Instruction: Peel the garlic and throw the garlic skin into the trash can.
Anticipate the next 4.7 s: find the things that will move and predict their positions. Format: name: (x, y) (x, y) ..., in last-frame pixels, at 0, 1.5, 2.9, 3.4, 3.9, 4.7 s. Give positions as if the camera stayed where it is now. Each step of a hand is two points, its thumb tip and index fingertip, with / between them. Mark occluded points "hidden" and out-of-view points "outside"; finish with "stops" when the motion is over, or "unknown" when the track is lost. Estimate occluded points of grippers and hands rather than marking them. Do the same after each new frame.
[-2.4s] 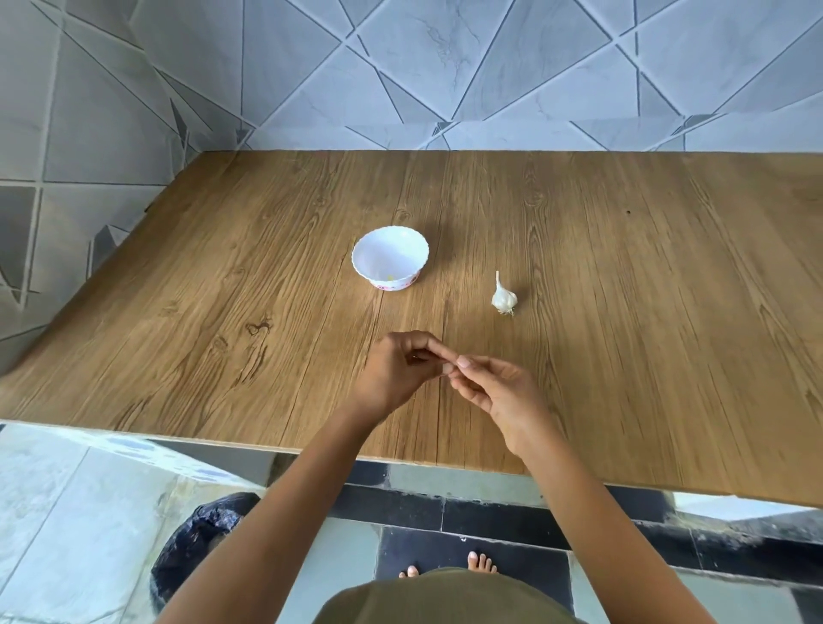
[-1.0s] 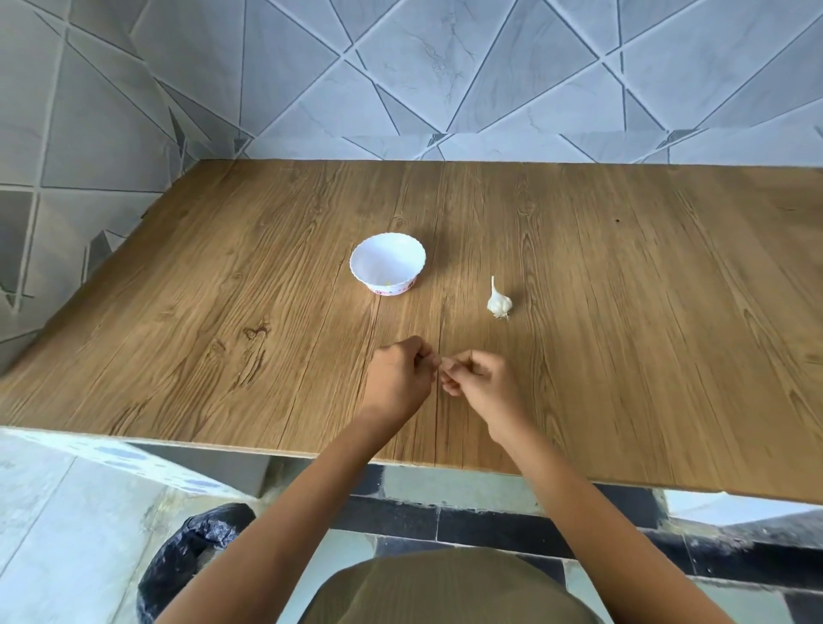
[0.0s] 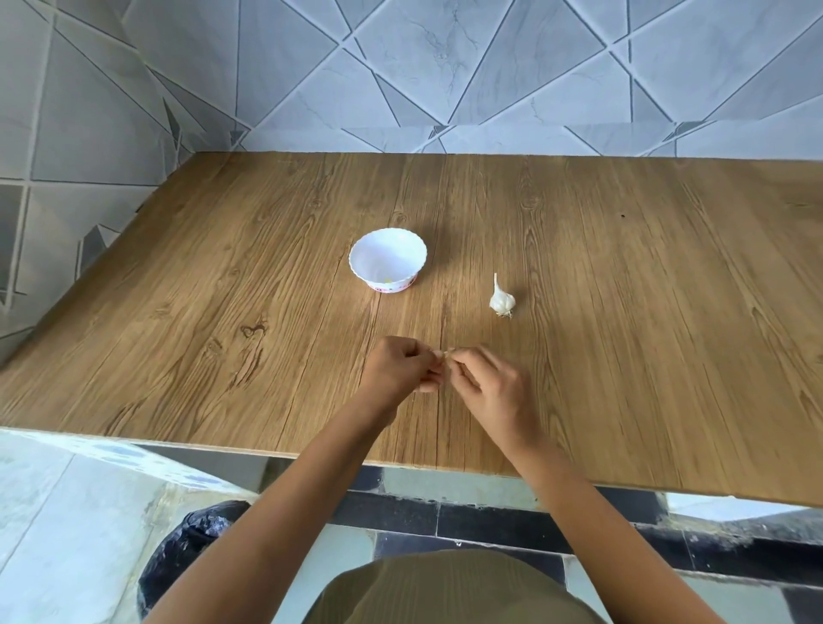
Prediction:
left hand: (436, 353)/(440, 365) (445, 348)/(448, 338) (441, 364)/(443, 351) (450, 352)/(450, 349) (433, 356)/(439, 345) (443, 354)/(444, 349)

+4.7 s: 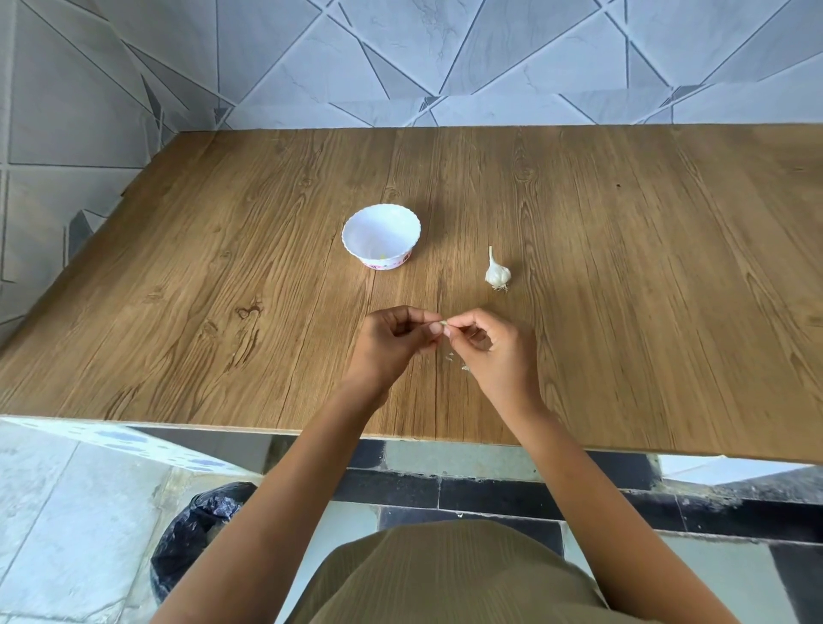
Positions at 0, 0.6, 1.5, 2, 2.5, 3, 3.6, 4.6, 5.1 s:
small garlic clove: (441, 325) (426, 327) (389, 294) stops
bunch of garlic skin flakes: (455, 362) (455, 362) (455, 362) (494, 367) (521, 369) (556, 372) (539, 363) (132, 521) (86, 535)
left hand: (440, 328)/(441, 323) (419, 327)/(426, 319) (403, 335)/(429, 327) (467, 364)/(478, 356) (475, 334)/(487, 327) (491, 341)/(513, 341) (381, 338)/(402, 331) (112, 564)/(101, 551) (99, 574)/(89, 565)
right hand: (449, 323)/(453, 326) (447, 349)/(457, 348) (478, 363)/(485, 337) (505, 350)/(500, 326) (512, 323)/(484, 320) (492, 329)/(490, 321) (513, 326)/(491, 317) (169, 467)/(138, 492) (145, 507)/(125, 525)

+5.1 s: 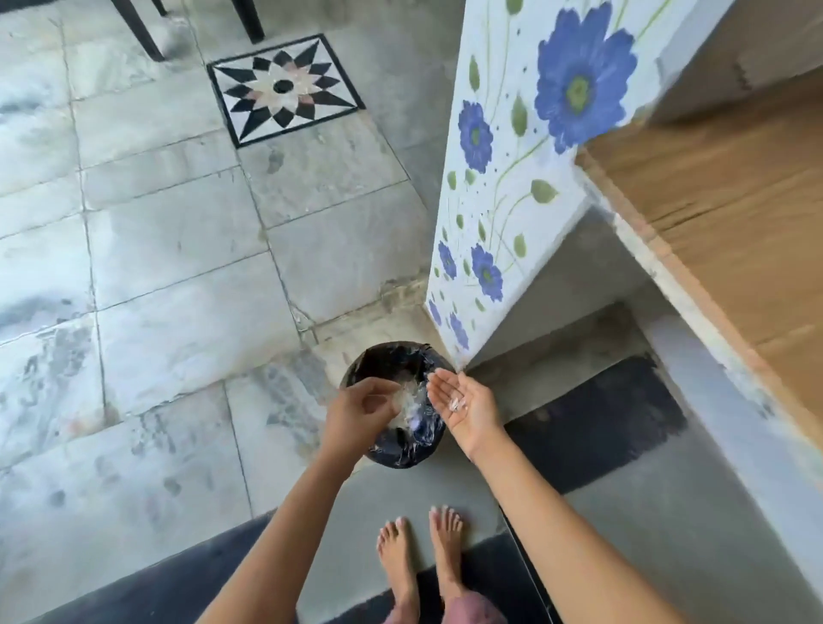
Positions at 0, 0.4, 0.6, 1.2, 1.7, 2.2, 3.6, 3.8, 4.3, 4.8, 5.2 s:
bunch of garlic skin flakes: (457, 404) (417, 400) hidden hidden hidden hidden hidden hidden hidden hidden hidden
left hand: (396, 406)/(400, 393) (389, 401)/(391, 394) (387, 401)/(391, 393) (398, 388)/(407, 381) (380, 391)/(370, 367) outside outside outside unknown
right hand: (456, 377)/(435, 375) (422, 372)/(411, 384) (432, 371)/(420, 384) (429, 367)/(400, 384) (427, 380)/(440, 365) outside unknown

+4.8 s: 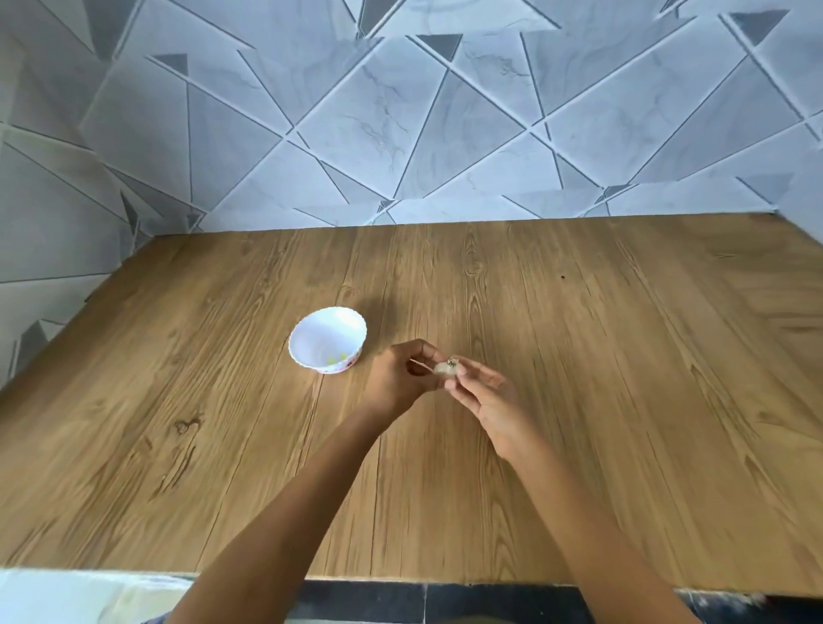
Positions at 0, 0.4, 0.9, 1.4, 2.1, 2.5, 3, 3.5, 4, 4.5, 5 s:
garlic bulb with stem: (445, 369) (444, 383) (437, 381) (429, 377) (430, 406) stops
plump garlic clove: hidden hidden (406, 361) (383, 401) (359, 478) (360, 478) (365, 478) (356, 472) (365, 473) (370, 457) (371, 447)
left hand: (453, 385)/(442, 369) (440, 378)/(435, 375) (396, 361)/(403, 365) (383, 403)/(384, 406) (361, 475)/(359, 477) (362, 475)/(361, 467) (364, 473)/(361, 467) (362, 470)/(362, 470) (363, 474)/(365, 477) (367, 455)/(364, 458) (359, 451)/(360, 448)
right hand: (452, 368)/(447, 359) (443, 374)/(437, 368) (435, 367)/(434, 375) (421, 377)/(446, 350) (393, 466)/(403, 433) (389, 468)/(402, 432) (391, 468)/(394, 438) (362, 474)/(364, 482) (371, 479)/(378, 486) (371, 462)/(369, 465) (374, 449)/(370, 437)

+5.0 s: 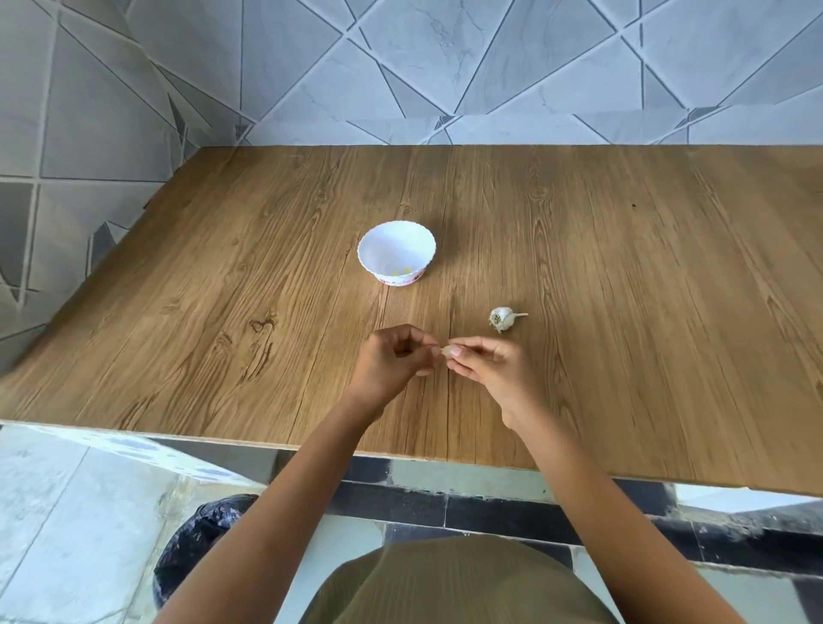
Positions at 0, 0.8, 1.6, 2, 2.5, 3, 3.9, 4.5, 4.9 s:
right hand: (451, 351)/(447, 340) (454, 344)/(449, 343) (448, 350)/(450, 355) (449, 353)/(441, 339) (439, 346)/(447, 353) (445, 355)/(442, 359) (453, 347)/(446, 352) (451, 350)/(459, 359) (447, 348)/(448, 344)

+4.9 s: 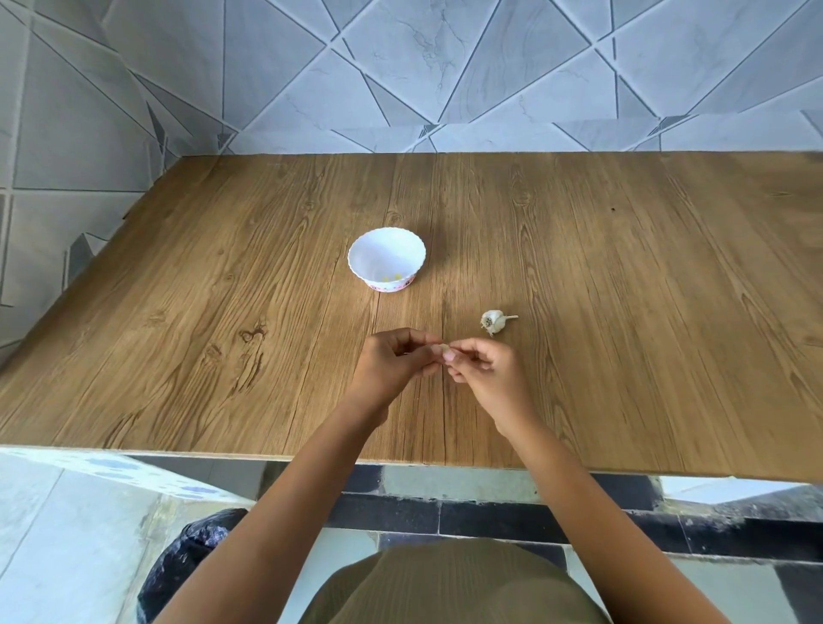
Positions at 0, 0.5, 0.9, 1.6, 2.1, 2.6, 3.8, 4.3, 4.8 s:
papery piece of garlic skin: hidden hidden hidden (434, 350) (434, 352) (433, 353) (436, 359) (441, 391) (441, 391)
left hand: (439, 349)/(441, 344) (433, 348)/(440, 350) (430, 346)/(438, 352) (419, 338)/(427, 349) (447, 354)/(446, 358) (421, 345)/(428, 345) (421, 355)/(434, 348) (433, 360)/(437, 350) (435, 366)/(441, 357)
right hand: (442, 352)/(442, 348) (444, 359)/(439, 353) (445, 357)/(443, 350) (451, 363)/(452, 349) (443, 366)/(452, 345) (447, 361)/(452, 348) (443, 366)/(450, 366) (439, 361)/(438, 350) (445, 368)/(444, 373)

